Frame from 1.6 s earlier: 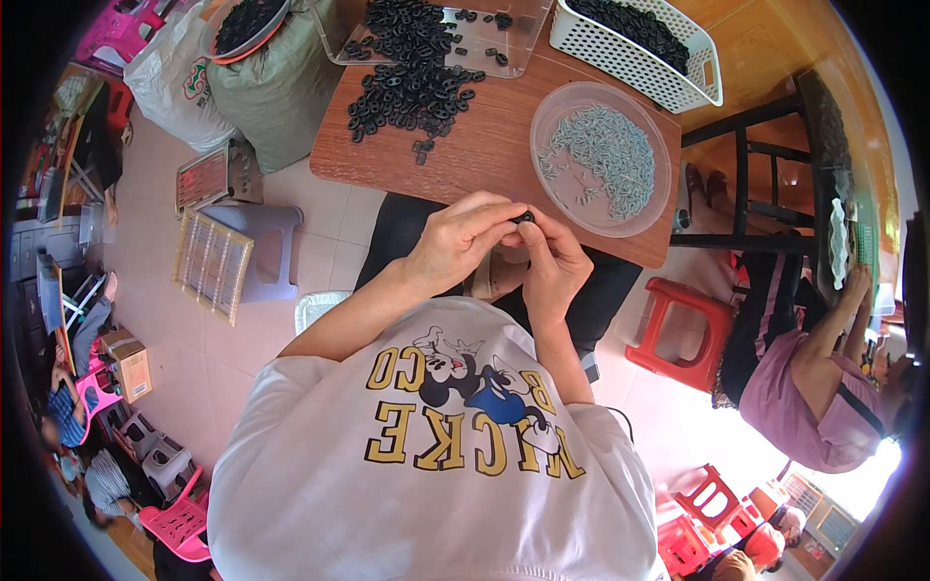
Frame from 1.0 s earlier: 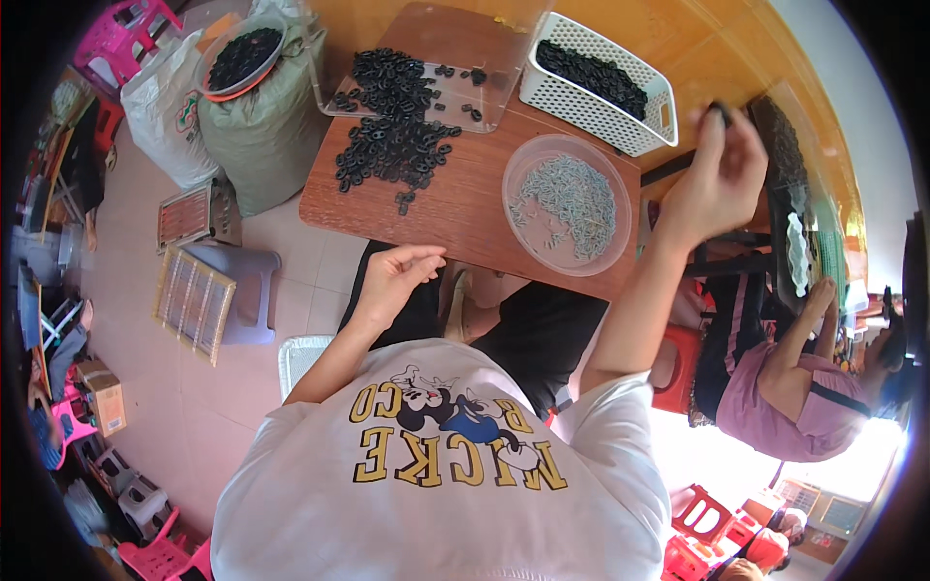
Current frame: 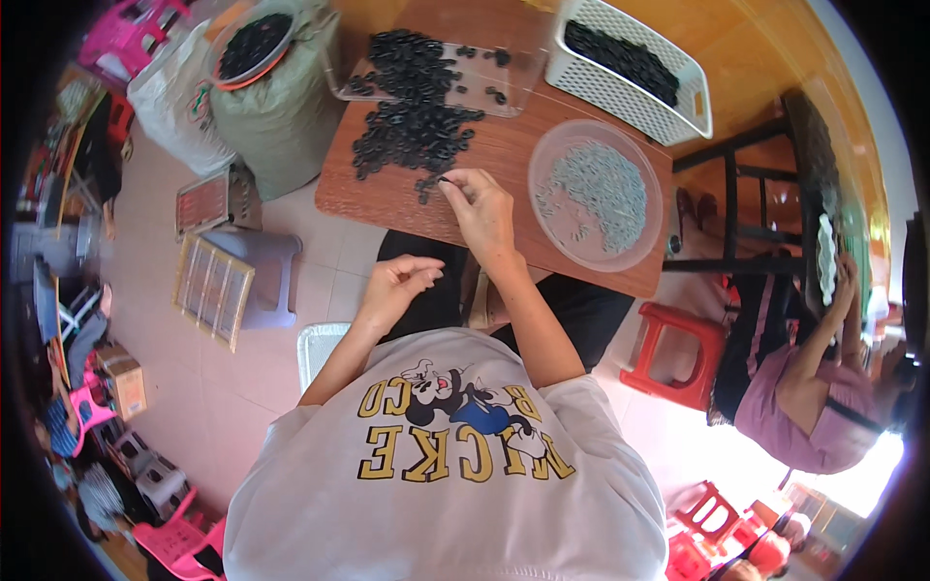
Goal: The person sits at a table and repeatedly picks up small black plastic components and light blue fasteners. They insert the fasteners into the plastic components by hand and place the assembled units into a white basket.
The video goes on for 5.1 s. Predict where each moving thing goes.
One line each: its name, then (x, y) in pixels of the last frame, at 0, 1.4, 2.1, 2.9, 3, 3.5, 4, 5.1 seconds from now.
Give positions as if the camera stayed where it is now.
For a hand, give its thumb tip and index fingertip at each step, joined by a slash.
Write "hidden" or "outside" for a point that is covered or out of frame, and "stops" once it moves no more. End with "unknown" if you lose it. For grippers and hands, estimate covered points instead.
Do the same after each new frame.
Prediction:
small black plastic insert: (440, 179) (561, 279) (573, 255) (556, 261) (557, 262) (557, 263) (547, 265) (524, 264)
small light blue spring fastener: hidden hidden (548, 246) (549, 262) (549, 263) (549, 266) hidden (518, 268)
left hand: (434, 271)/(441, 264) (544, 174)/(545, 171) (536, 241)/(542, 241) (542, 253)/(548, 255) (541, 253)/(547, 254) (538, 255)/(544, 256) (535, 265)/(540, 263) (511, 263)/(514, 235)
right hand: (449, 188)/(450, 181) (563, 285)/(555, 279) (573, 263)/(577, 244) (558, 271)/(560, 257) (558, 272)/(560, 258) (557, 273)/(560, 261) (547, 276)/(550, 266) (527, 270)/(524, 266)

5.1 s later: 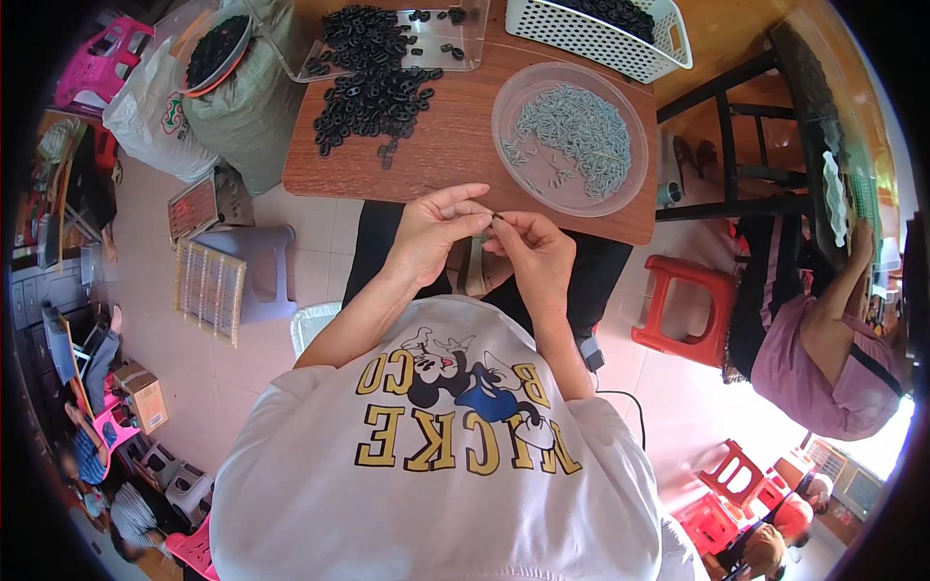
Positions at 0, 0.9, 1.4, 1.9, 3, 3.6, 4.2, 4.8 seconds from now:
small black plastic insert: (497, 216) (501, 215) (511, 179) (503, 181) (490, 194) (490, 198) stops
small light blue spring fastener: (491, 222) (493, 220) (504, 179) (497, 181) hidden hidden hidden hidden
black oval plastic shell: (434, 74) (436, 71) (472, 144) (478, 164) (491, 184) (487, 193) stops
left hand: (482, 217)/(484, 189) (432, 90)/(434, 81) (460, 145)/(471, 131) (465, 165)/(473, 152) (478, 191)/(481, 178) (475, 208)/(482, 183) (473, 210)/(477, 187) (472, 216)/(481, 185)
right hand: (501, 222)/(498, 219) (507, 222)/(504, 214) (517, 186)/(514, 177) (506, 187)/(505, 181) (497, 196)/(496, 178) (494, 209)/(493, 178) (486, 215)/(488, 187) (488, 217)/(495, 182)

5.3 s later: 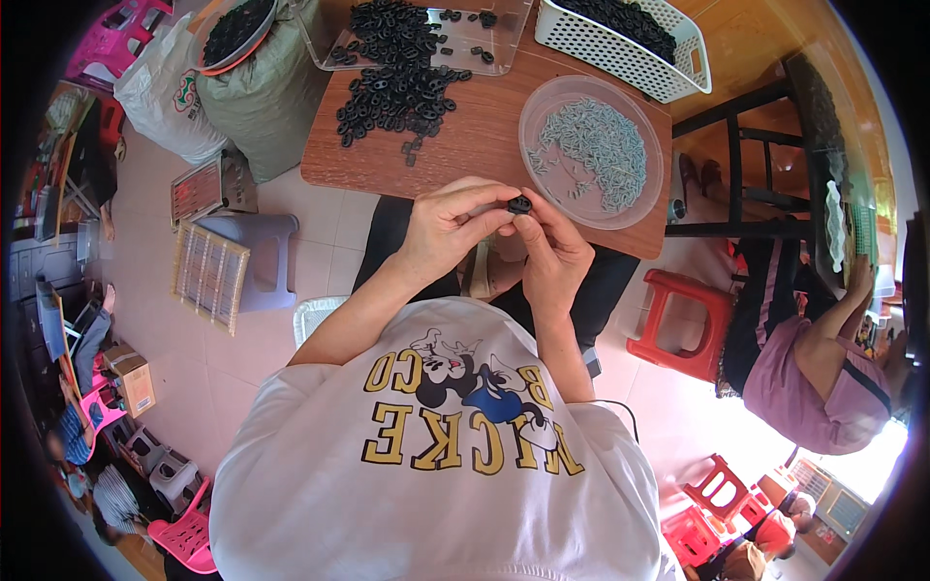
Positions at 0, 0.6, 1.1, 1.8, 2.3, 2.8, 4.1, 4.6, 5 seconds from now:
small black plastic insert: (520, 208) (534, 186) hidden hidden hidden hidden hidden hidden hidden
black oval plastic shell: (519, 205) (534, 184) hidden hidden hidden hidden hidden hidden hidden
small black plastic insert: hidden hidden hidden (414, 176) (527, 257) (547, 250) (544, 206) (532, 205) (529, 208)
left hand: (504, 219)/(513, 194) (497, 208)/(496, 156) (376, 199)/(375, 182) (397, 178)/(399, 163) (536, 146)/(538, 138) (537, 144)/(539, 140) (522, 200)/(525, 184) (518, 203)/(521, 184) (514, 202)/(514, 176)
right hand: (519, 219)/(525, 191) (539, 197)/(546, 172) (519, 93)/(528, 77) (420, 182)/(424, 176) (526, 261)/(525, 257) (553, 257)/(547, 245) (544, 219)/(544, 195) (534, 216)/(534, 196) (529, 219)/(531, 204)

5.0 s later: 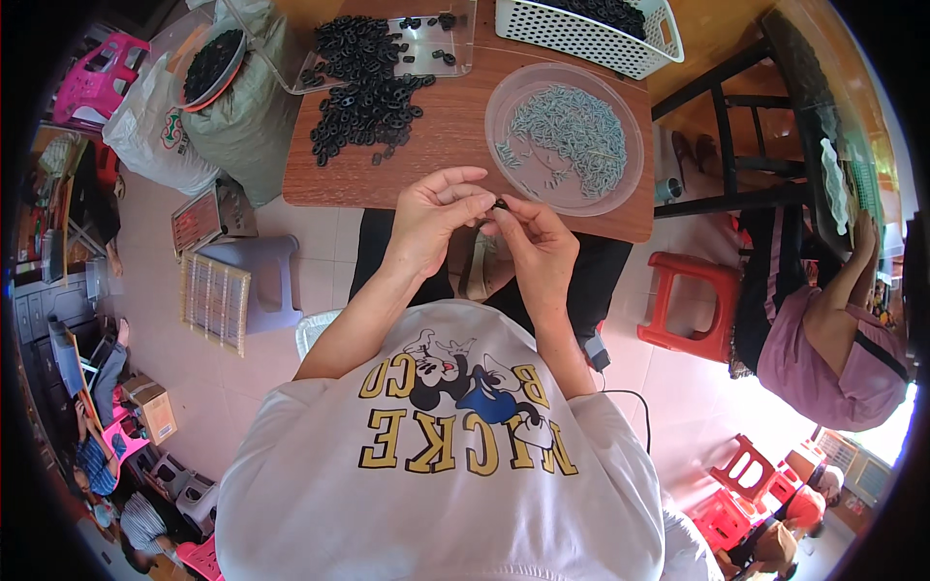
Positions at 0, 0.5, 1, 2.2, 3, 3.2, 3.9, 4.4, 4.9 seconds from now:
small black plastic insert: (500, 203) (484, 219) (489, 214) (480, 178) (472, 188) (471, 190) (472, 190) (472, 193) (606, 50)
small light blue spring fastener: (493, 208) (487, 211) (481, 215) (476, 182) hidden hidden hidden hidden hidden
black oval plastic shell: hidden hidden (397, 123) (465, 168) (471, 180) (471, 182) (470, 185) (470, 191) (605, 48)
left hand: (483, 200)/(482, 174) (470, 215)/(475, 185) (395, 131)/(397, 113) (452, 176)/(459, 158) (461, 187)/(466, 170) (460, 192)/(464, 173) (461, 207)/(466, 176) (456, 205)/(464, 179) (400, 179)/(391, 149)
right hand: (501, 214)/(502, 200) (485, 226)/(484, 221) (491, 222)/(490, 217) (487, 185)/(485, 172) (479, 199)/(479, 171) (478, 199)/(477, 173) (477, 199)/(476, 173) (478, 200)/(476, 179) (612, 63)/(621, 45)

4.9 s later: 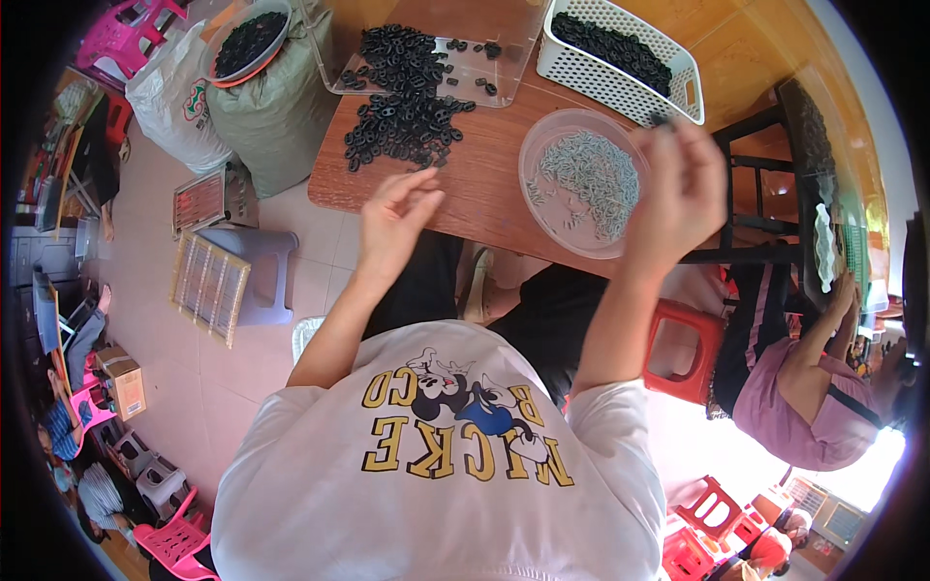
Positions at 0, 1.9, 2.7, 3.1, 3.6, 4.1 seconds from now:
small black plastic insert: hidden (568, 269) (558, 230) (540, 227) (538, 230) (527, 227)
small light blue spring fastener: hidden hidden (544, 198) (533, 226) (531, 232) (523, 231)
left hand: (437, 198)/(433, 167) (536, 164)/(540, 163) (530, 196)/(538, 193) (523, 212)/(531, 217) (525, 222)/(532, 226) (517, 224)/(522, 217)
right hand: (661, 133)/(672, 119) (569, 276)/(570, 270) (562, 237)/(562, 224) (543, 234)/(542, 223) (540, 237)/(538, 229) (530, 239)/(532, 231)

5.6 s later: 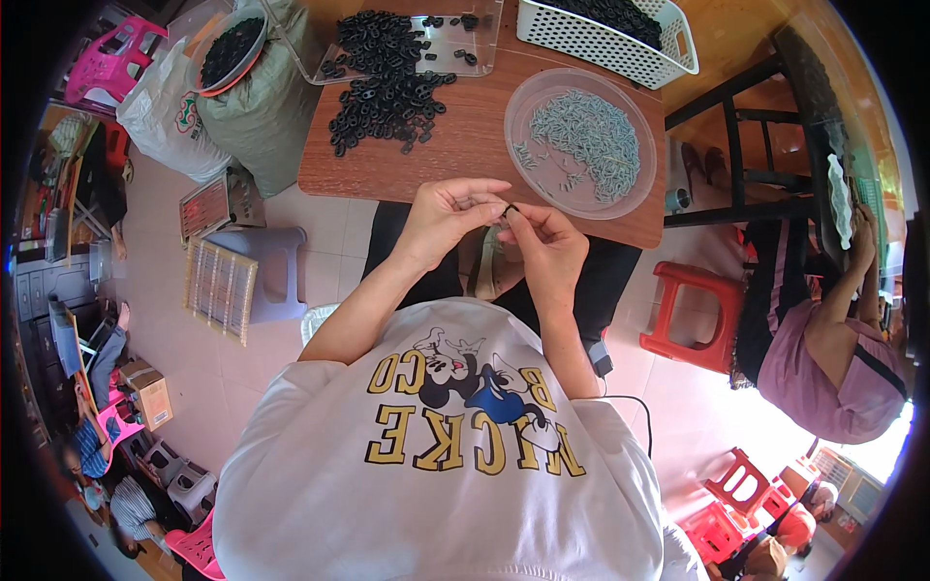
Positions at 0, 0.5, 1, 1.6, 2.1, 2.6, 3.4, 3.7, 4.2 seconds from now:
left hand: (498, 208)/(504, 188) (498, 206)/(501, 179) (491, 199)/(495, 177) (491, 204)/(498, 176) (497, 210)/(502, 175) (490, 208)/(496, 177) (493, 210)/(493, 178) stops

